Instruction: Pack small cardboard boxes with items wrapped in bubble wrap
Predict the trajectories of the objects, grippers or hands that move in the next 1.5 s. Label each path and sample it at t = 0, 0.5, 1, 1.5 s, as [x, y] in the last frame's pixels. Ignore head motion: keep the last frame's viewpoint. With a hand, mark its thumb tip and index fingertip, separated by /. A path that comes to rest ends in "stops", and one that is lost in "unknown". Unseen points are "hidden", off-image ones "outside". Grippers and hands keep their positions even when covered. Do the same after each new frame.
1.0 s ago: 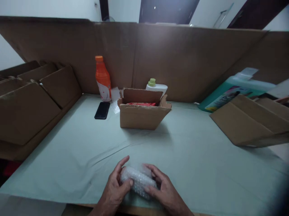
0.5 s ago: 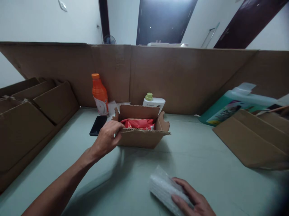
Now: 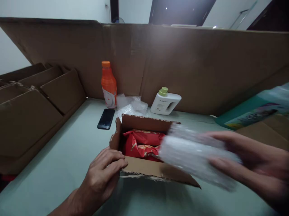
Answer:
folded bubble wrap bundle: [196, 157] [123, 142] stops
small cardboard box with red packets: [147, 151] [151, 149] [149, 148] [147, 145]
left hand: [117, 163]/[129, 164] [118, 162]/[128, 162] [118, 160]/[128, 162] [108, 163]/[102, 142]
right hand: [187, 151]/[177, 136] [126, 134]/[127, 135] [121, 143]/[124, 145] [211, 173]/[206, 162]

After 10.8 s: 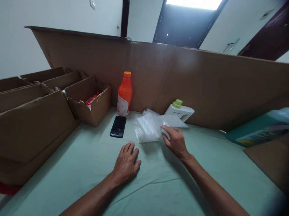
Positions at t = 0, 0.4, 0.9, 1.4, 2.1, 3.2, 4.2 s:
small cardboard box with red and white packets: [271, 161] [271, 161] [271, 161] [271, 161] [271, 161] outside [209, 190]
long bubble wrap strip: [160, 123] [152, 132] [149, 126] [146, 126] [148, 114] [149, 119] [149, 119]
loose bubble wrap sheets: [147, 132] [147, 132] [147, 132] [147, 132] [144, 113] [139, 120] [139, 120]
left hand: [139, 161]/[139, 150] [138, 161]/[138, 150] [138, 161]/[138, 150] [138, 162]/[138, 150] [138, 161]/[138, 150] [137, 162]/[136, 152] [165, 205]/[155, 166]
right hand: [164, 133]/[160, 127] [165, 145]/[161, 140] [154, 134]/[150, 131] [147, 138]/[146, 128] [154, 119]/[151, 113] outside outside

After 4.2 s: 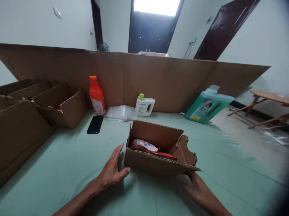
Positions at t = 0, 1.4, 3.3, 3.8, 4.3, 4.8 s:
small cardboard box with red and white packets: [158, 151] [137, 138] [132, 139] [132, 139] [132, 139] [138, 128]
long bubble wrap strip: [122, 112] [133, 111] [189, 163] stops
left hand: [128, 168]/[123, 145] [113, 161]/[110, 145] unknown
right hand: [177, 178]/[174, 165] [148, 110]/[151, 115] [161, 165]/[157, 159] [161, 167]/[158, 160] [154, 157]/[153, 144] [154, 144]/[152, 137]

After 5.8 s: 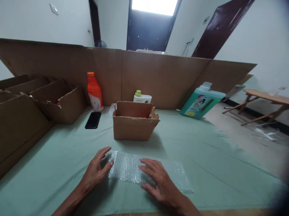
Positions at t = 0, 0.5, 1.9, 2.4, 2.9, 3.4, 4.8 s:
long bubble wrap strip: [147, 170] [142, 168] [127, 184] [128, 175] [129, 174] [129, 170] [132, 170]
left hand: [111, 159]/[111, 147] [121, 132]/[117, 120] unknown
right hand: [144, 181]/[138, 166] [147, 132]/[146, 127] [154, 150]/[152, 151] [151, 190]/[141, 165] [142, 201]/[139, 186] [139, 190]/[135, 182] [135, 172]/[137, 158]

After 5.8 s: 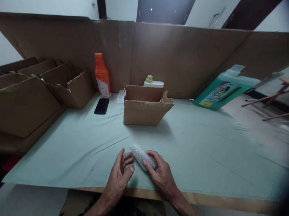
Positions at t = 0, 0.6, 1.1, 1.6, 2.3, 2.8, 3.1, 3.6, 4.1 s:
small cardboard box with red and white packets: [144, 107] [144, 107] [148, 106] [148, 105] [146, 101] [147, 107] [160, 123] [131, 122] [56, 115]
long bubble wrap strip: [143, 158] [146, 167] [188, 100] [154, 98] [151, 101] [149, 102] stops
left hand: [132, 163]/[127, 148] [141, 176]/[144, 156] [127, 115]/[132, 111] [128, 115]/[133, 112] [127, 113]/[130, 105] [135, 113]/[127, 100] [135, 130]/[127, 114] [109, 140]/[97, 123] [57, 141]/[30, 136]
right hand: [144, 161]/[142, 156] [148, 167]/[147, 165] [192, 104]/[193, 97] [153, 95]/[154, 96] unknown

